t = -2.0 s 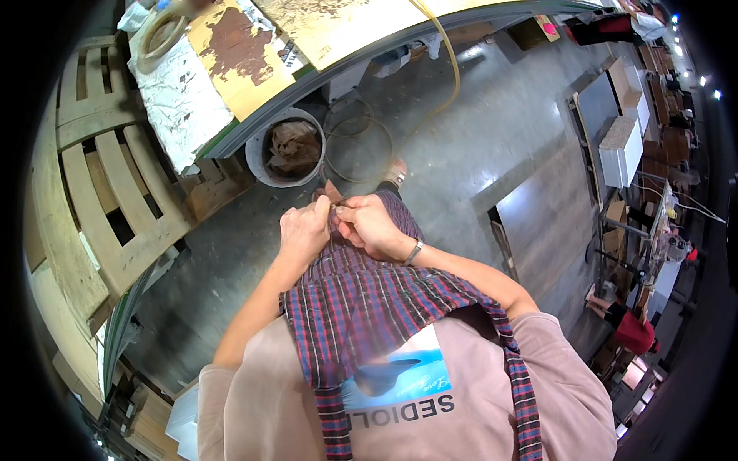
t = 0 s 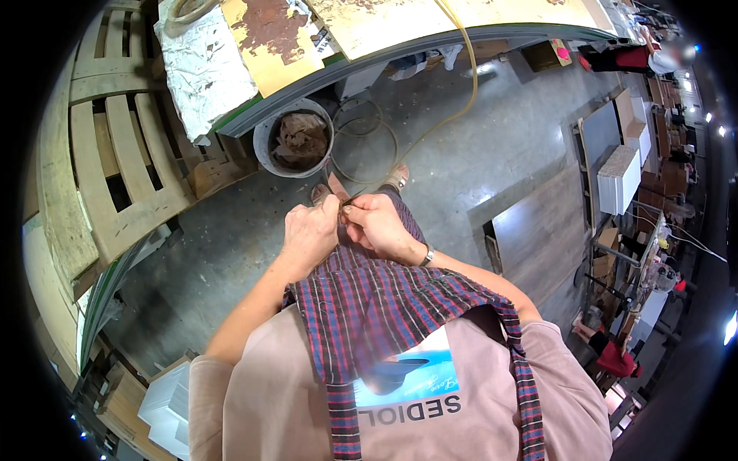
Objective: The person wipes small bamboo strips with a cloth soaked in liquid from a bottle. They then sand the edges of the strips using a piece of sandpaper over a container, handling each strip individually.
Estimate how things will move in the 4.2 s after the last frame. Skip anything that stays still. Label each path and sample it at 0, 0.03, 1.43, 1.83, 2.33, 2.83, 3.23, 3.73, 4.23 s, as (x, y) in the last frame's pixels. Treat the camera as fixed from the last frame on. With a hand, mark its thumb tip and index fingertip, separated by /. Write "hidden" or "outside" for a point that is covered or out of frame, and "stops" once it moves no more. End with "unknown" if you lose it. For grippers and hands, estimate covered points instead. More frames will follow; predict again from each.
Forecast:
brown-stained flat scraper blade: (338, 188) (338, 187) (318, 190) (340, 176) (344, 182) (339, 175) (329, 176) (366, 150) (382, 127)
dark narrow metal blade: hidden hidden hidden (328, 172) (325, 177) (308, 164) (310, 160) (324, 147) (351, 150)
left hand: (332, 214)/(330, 212) (332, 214)/(330, 211) (298, 213)/(295, 209) (332, 201)/(330, 202) (325, 204)/(324, 200) (328, 177)/(328, 183) (334, 173)/(327, 179) (333, 160)/(348, 153) (354, 126)/(356, 125)
right hand: (345, 206)/(346, 222) (345, 206)/(346, 221) (330, 207)/(331, 226) (348, 196)/(347, 212) (344, 201)/(345, 217) (346, 192)/(343, 208) (341, 196)/(338, 212) (356, 172)/(356, 170) (371, 148)/(372, 152)

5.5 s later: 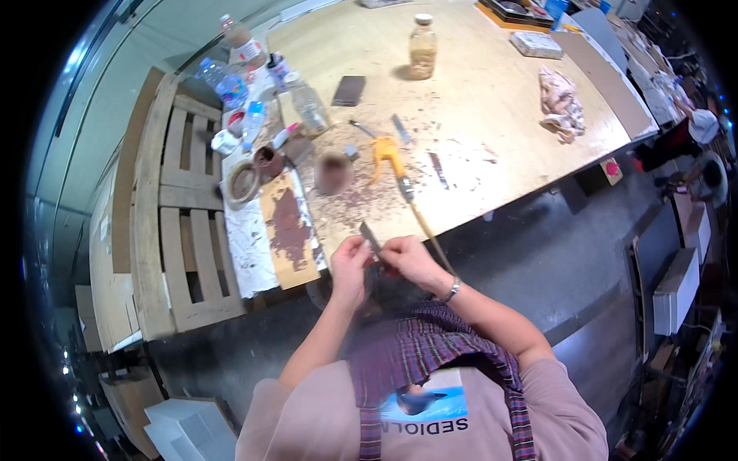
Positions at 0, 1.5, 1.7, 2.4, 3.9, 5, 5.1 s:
brown-stained flat scraper blade: (371, 240) (383, 205) (384, 206) (384, 203) (359, 262) (358, 255) (354, 249)
gray-brown sanding block: (299, 150) (299, 150) (299, 150) (309, 153) (342, 244) (338, 237) (343, 264)
left hand: (367, 243)/(367, 239) (370, 99)/(360, 87) (373, 110)/(367, 98) (314, 165)/(300, 149) (350, 259)/(349, 236) (347, 248)/(344, 226) (352, 278)/(349, 257)
right hand: (381, 252)/(383, 265) (392, 224)/(395, 226) (392, 224)/(394, 225) (393, 218)/(396, 218) (362, 266)/(360, 279) stops

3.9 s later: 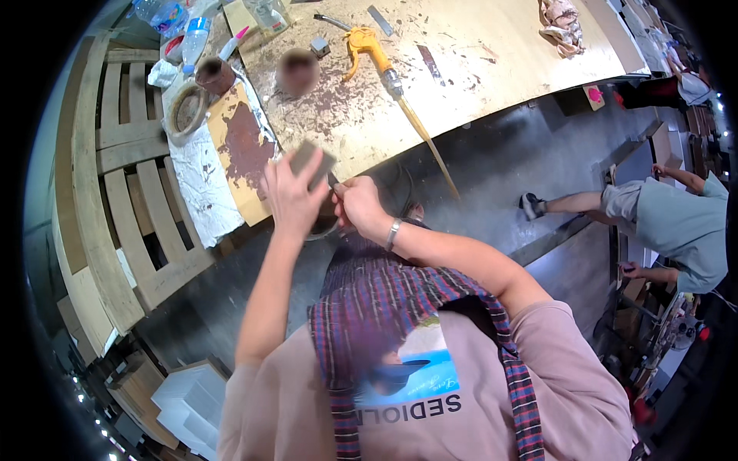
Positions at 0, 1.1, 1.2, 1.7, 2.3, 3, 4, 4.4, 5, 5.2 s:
brown-stained flat scraper blade: (333, 182) (331, 174) (326, 166) (328, 172) stops
gray-brown sanding block: (311, 163) (305, 154) (315, 187) (304, 148) (304, 151) (308, 142) stops
yellow sheet smeared with brown paste: (243, 150) (243, 150) (243, 150) (243, 150) (243, 150) (246, 148) (239, 151) (237, 151) (225, 153) (219, 133)
left hand: (322, 180)/(319, 152) (318, 166)/(312, 140) (327, 202)/(321, 177) (315, 167)/(309, 141) (318, 173)/(313, 147) (251, 177)/(229, 169) (219, 179)/(225, 174) (223, 183)/(231, 177) (217, 170)/(219, 163) (206, 151)/(211, 152)
right hand: (337, 186)/(336, 203) (337, 183)/(334, 199) (337, 182)/(334, 198) (333, 181)/(332, 200) (335, 182)/(333, 199) (337, 182)/(336, 199) (336, 179)/(336, 197) (296, 212)/(299, 225) (271, 167)/(268, 177) (277, 171)/(275, 180)

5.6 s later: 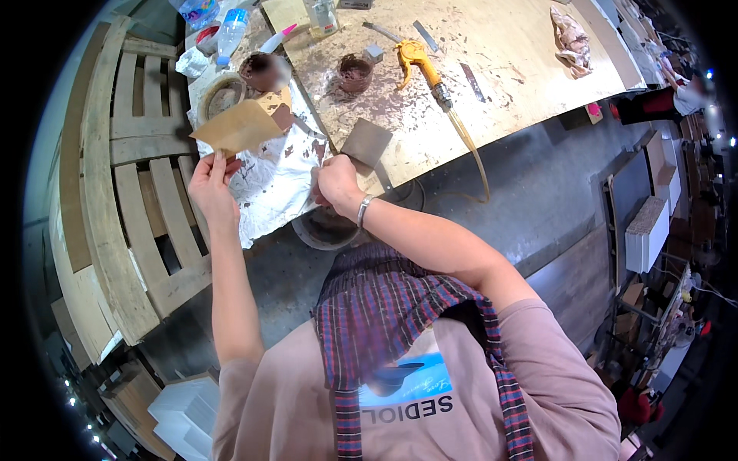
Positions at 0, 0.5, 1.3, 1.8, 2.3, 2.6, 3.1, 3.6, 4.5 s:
brown-stained flat scraper blade: (382, 175) (382, 175) (382, 175) (382, 175) (382, 175) (382, 175) (382, 175) (373, 162) (385, 156)
gray-brown sanding block: (366, 143) (366, 143) (366, 143) (366, 143) (366, 143) (366, 143) (366, 143) (344, 149) (333, 143)
yellow sheet smeared with brown paste: (244, 124) (255, 138) (253, 204) (293, 277) (339, 253) (336, 236) hidden hidden hidden
left hand: (219, 153)/(226, 151) (231, 180)/(237, 177) (222, 245)/(223, 239) (261, 312)/(262, 308) (316, 259)/(315, 257) (317, 238)/(316, 233) (355, 171)/(346, 156) (346, 160)/(333, 140) (317, 12)/(288, 9)
right hand: (317, 173)/(316, 184) (306, 112)/(308, 110) (298, 107)/(303, 104) (367, 179)/(372, 181) (415, 235)/(416, 236) (427, 238)/(427, 239) (429, 230)/(432, 236) (388, 193)/(381, 184) (400, 187)/(397, 180)

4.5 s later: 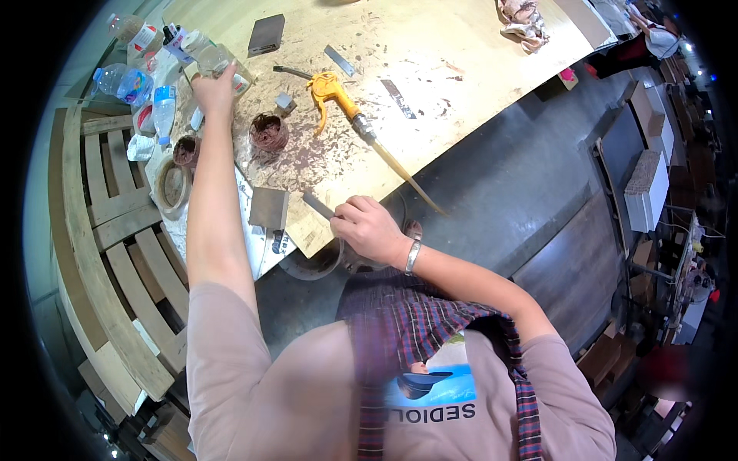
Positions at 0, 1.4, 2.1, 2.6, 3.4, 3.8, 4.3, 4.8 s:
brown-stained flat scraper blade: (319, 206) (313, 197) (323, 204) (324, 206) (245, 248) (246, 242) stops
white-capped bottle of yellowish liquid: hidden outside (283, 246) (293, 245) (228, 294) (226, 275) (228, 274) (219, 270)
left hand: (234, 64)/(209, 68) (365, 15)/outside (296, 275)/(264, 238) (303, 273)/(274, 237) (248, 311)/(212, 292) (233, 297)/(207, 270) (227, 291)/(208, 265) (221, 288)/(198, 260)
right hand: (344, 231)/(338, 225) (337, 219)/(335, 212) (346, 214)/(345, 209) (342, 218)/(346, 234) (258, 258)/(257, 269) (260, 252)/(263, 265) stops

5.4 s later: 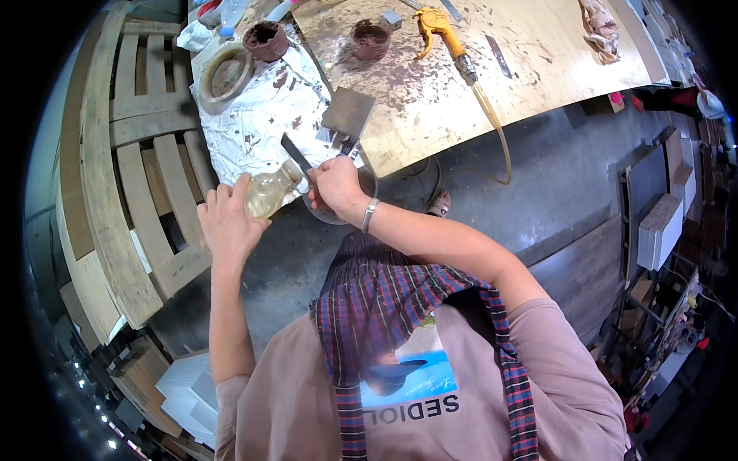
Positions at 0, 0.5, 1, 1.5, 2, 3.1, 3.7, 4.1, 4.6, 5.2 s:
brown-stained flat scraper blade: (295, 153) (294, 150) (294, 159) (294, 159) (291, 161) hidden (317, 145) (313, 149) hidden hidden
gray-brown sanding block: (347, 112) (347, 112) (347, 112) (347, 112) (347, 112) (279, 161) (280, 157) (276, 164) (287, 160) (288, 143)
white-capped bottle of yellowish liquid: (270, 191) (247, 187) (264, 190) (257, 185) (305, 11) outside stops
left hand: (261, 220)/(247, 177) (250, 219)/(229, 177) (258, 219)/(240, 177) (256, 216)/(235, 172) (329, 15)/outside (293, 166)/(271, 147) (300, 155)/(274, 141) (290, 166)/(270, 147) (306, 164)/(284, 141) (311, 145)/(287, 125)
right hand: (311, 170)/(310, 185) (314, 171)/(315, 168) (319, 191)/(320, 187) (320, 182)/(316, 176) (317, 185)/(320, 183) (334, 156)/(330, 149) (334, 138)/(335, 137) (335, 147)/(333, 144) (339, 156)/(326, 151) (336, 130)/(332, 129)

